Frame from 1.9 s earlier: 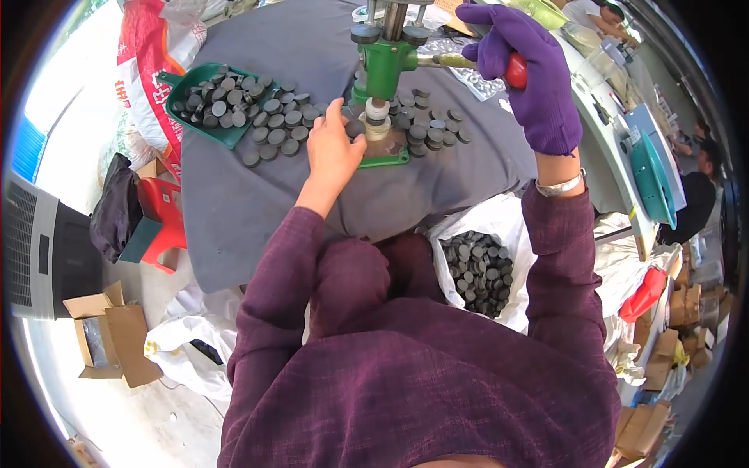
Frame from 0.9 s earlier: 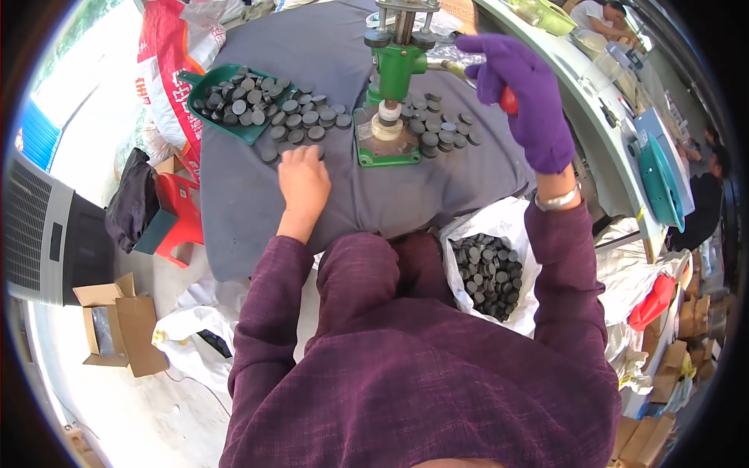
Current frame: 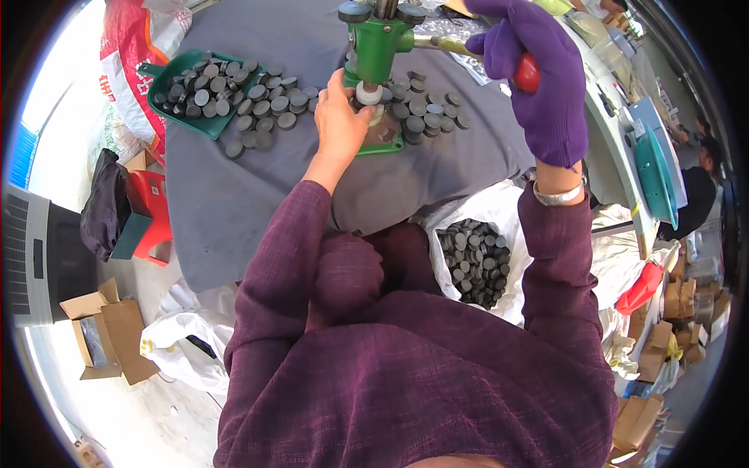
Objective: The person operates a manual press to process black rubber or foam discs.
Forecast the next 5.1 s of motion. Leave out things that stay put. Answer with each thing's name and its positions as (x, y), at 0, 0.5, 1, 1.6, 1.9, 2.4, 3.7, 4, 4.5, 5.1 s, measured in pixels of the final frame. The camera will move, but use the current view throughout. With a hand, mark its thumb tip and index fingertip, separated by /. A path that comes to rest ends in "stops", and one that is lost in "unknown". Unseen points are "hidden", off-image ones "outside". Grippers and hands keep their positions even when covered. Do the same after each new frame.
press lever with red knob: (470, 50) (452, 83) (480, 47) (452, 65) (450, 80) (469, 49) (472, 48) (465, 45) (449, 80) (469, 42)
black disc: hidden hidden (307, 137) (357, 106) hidden hidden hidden hidden hidden hidden
black disc: hidden hidden hidden hidden hidden hidden (320, 129) (358, 106) hidden hidden
left hand: (369, 111)/(340, 72) (275, 142)/(267, 123) (311, 148)/(305, 123) (364, 112)/(338, 74) (262, 130)/(246, 113) (313, 147)/(296, 121) (327, 139)/(309, 108) (364, 113)/(334, 75) (307, 131)/(299, 110) (355, 123)/(334, 86)
right hand: (518, 16)/(474, 4) (459, 128)/(438, 114) (537, 7)/outside (492, 88)/(462, 72) (452, 136)/(440, 124) (517, 21)/(468, 2) (533, 9)/outside (526, 4)/(471, 0) (450, 141)/(436, 127) outside

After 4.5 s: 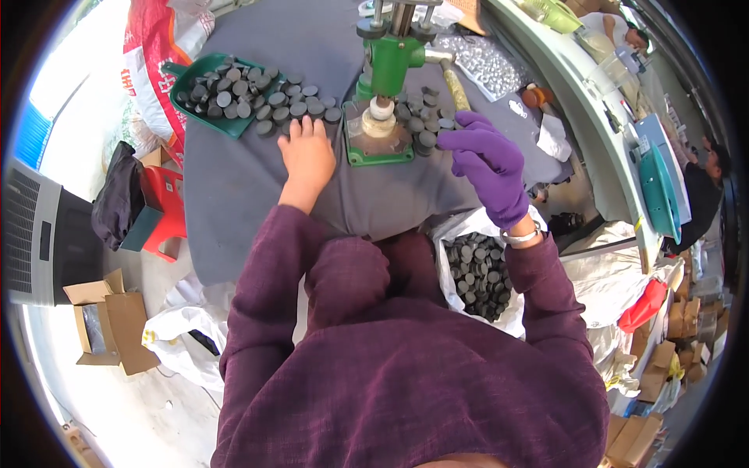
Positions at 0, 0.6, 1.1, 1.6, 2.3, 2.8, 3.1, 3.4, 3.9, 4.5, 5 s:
press lever with red knob: (459, 95) (478, 60) (457, 95) (482, 71) (468, 71) (458, 91) (456, 93) (465, 92) (478, 59) stops
black disc: hidden hidden hidden (323, 145) (374, 116) hidden hidden hidden hidden hidden hidden
left hand: (323, 138)/(317, 117) (370, 132)/(352, 96) (334, 116)/(331, 97) (321, 155)/(321, 140) (367, 118)/(358, 87) (391, 75)/(391, 82) (393, 75)/(396, 74) (296, 94)/(300, 86) (310, 129)/(307, 105) (325, 136)/(324, 126) (355, 130)/(340, 106)
right hand: (459, 152)/(446, 137) (524, 19)/(479, 11) (453, 155)/(443, 141) (516, 48)/(478, 44) (521, 81)/(477, 61) (453, 157)/(444, 145) (456, 159)/(442, 147) (461, 142)/(449, 132) (517, 8)/(475, 9) (519, 3)/(473, 12) (526, 5)/outside

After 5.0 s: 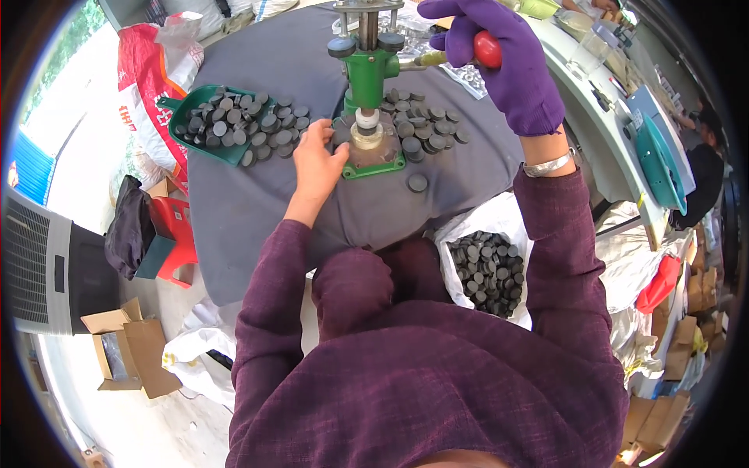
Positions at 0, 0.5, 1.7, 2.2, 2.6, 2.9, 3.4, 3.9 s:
press lever with red knob: (440, 57) (438, 96) (438, 100) (435, 96) (436, 88) (433, 88) (435, 99) (445, 69)
black disc: (337, 139) (364, 130) hidden hidden hidden hidden hidden hidden
black disc: hidden hidden hidden (322, 120) (351, 130) (356, 131) hidden hidden
left hand: (346, 145)/(329, 124) (369, 136)/(347, 108) (373, 136)/(348, 100) (324, 132)/(325, 111) (360, 137)/(352, 123) (365, 138)/(356, 125) (321, 137)/(321, 127) (347, 144)/(333, 115)
right hand: outside (455, 142)/(437, 142) (441, 157)/(431, 139) (440, 147)/(422, 135) (447, 130)/(429, 116) (442, 131)/(425, 118) (440, 154)/(423, 143) (468, 46)/(431, 39)

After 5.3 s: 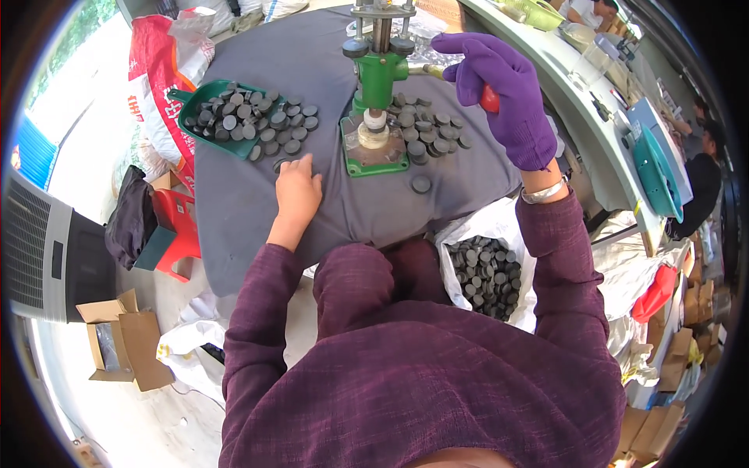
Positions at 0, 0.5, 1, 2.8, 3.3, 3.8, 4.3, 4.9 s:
press lever with red knob: (451, 75) (450, 76) (441, 103) (438, 99) (449, 75) (441, 85) (439, 101) (445, 81)
black disc: (314, 168) (370, 128) hidden hidden hidden hidden hidden hidden
black disc: hidden hidden hidden hidden (326, 148) (366, 131) hidden hidden
left hand: (319, 177)/(311, 155) (381, 136)/(349, 100) (289, 158)/(281, 141) (308, 148)/(305, 127) (331, 156)/(318, 130) (376, 135)/(349, 101) (315, 153)/(312, 141) (365, 141)/(344, 108)
right hand: (477, 49)/(439, 44) (481, 52)/(443, 46) (447, 151)/(432, 141) (440, 155)/(428, 141) (479, 49)/(444, 42) (464, 98)/(441, 92) (438, 156)/(430, 141) (470, 69)/(441, 62)

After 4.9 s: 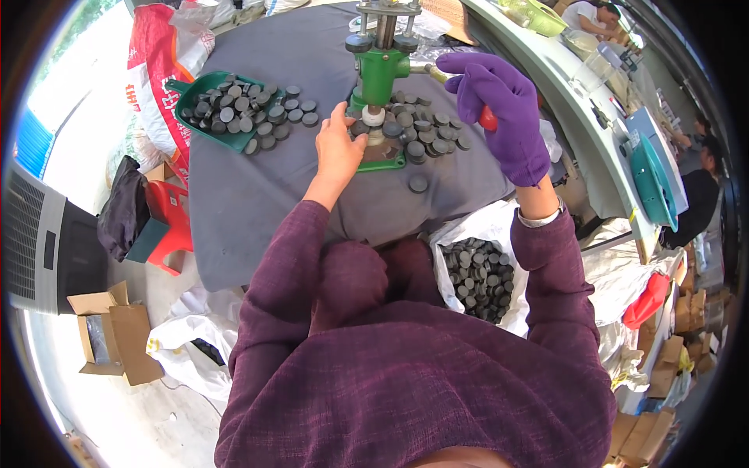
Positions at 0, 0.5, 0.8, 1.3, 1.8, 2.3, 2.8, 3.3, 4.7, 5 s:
press lever with red knob: (448, 81) (443, 100) (455, 75) (445, 24) stops
black disc: (418, 183) (418, 183) (418, 183) (418, 183) (418, 183) (418, 183) (418, 183) (418, 183) (449, 150) (448, 150)
handful of black discs: hidden hidden hidden hidden hidden hidden hidden hidden (439, 118) (440, 134)
left hand: (364, 138)/(344, 103) (362, 137)/(350, 107) (352, 144)/(341, 121) (352, 145)/(341, 123) (346, 148)/(335, 126) (357, 147)/(351, 123) (356, 144)/(349, 120) (347, 108)/(336, 99) (457, 163)/(446, 122) (455, 160)/(432, 119)
right hand: (475, 69)/(446, 61) (440, 156)/(427, 144) (475, 72)/(458, 47) (399, 147)/(409, 114) (404, 151)/(409, 132) (371, 122)/(371, 100) (406, 115)/(410, 116) (381, 111)/(377, 97) (446, 111)/(443, 95) (446, 128)/(437, 116)

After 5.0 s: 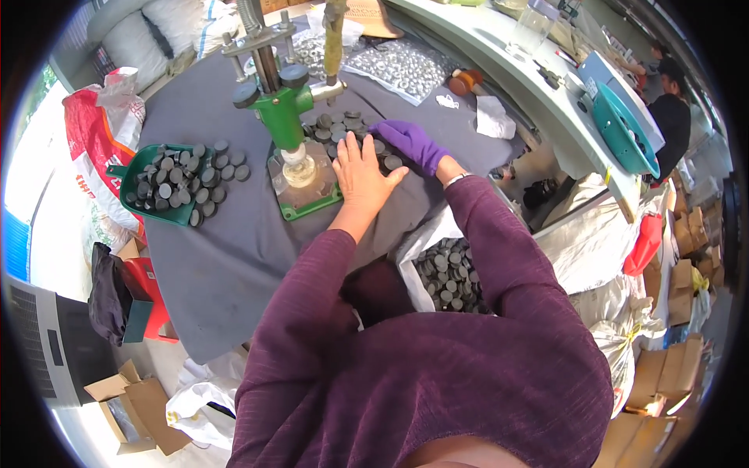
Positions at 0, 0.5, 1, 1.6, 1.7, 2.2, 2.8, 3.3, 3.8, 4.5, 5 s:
black disc: (393, 163) (405, 178) hidden hidden hidden hidden hidden hidden hidden hidden hidden
handful of black discs: (380, 149) (396, 164) (403, 174) hidden hidden hidden hidden hidden hidden hidden hidden
left hand: (403, 172)/(367, 135) (418, 186)/(385, 147) (416, 184)/(389, 150) (478, 241)/(473, 220) (455, 229)/(451, 214) (389, 215)/(387, 187) (392, 219)/(383, 190) (389, 220)/(384, 193) (384, 224)/(379, 208) (382, 225)/(378, 206) (387, 204)/(379, 171)
right hand: (386, 140)/(374, 130) (391, 147)/(377, 136) (393, 151)/(381, 140) (487, 208)/(474, 209) (484, 202)/(472, 198) (446, 173)/(449, 157) (342, 132)/(342, 115) (311, 135)/(313, 128) (294, 122)/(289, 118) (297, 122)/(295, 120) (362, 113)/(358, 105)

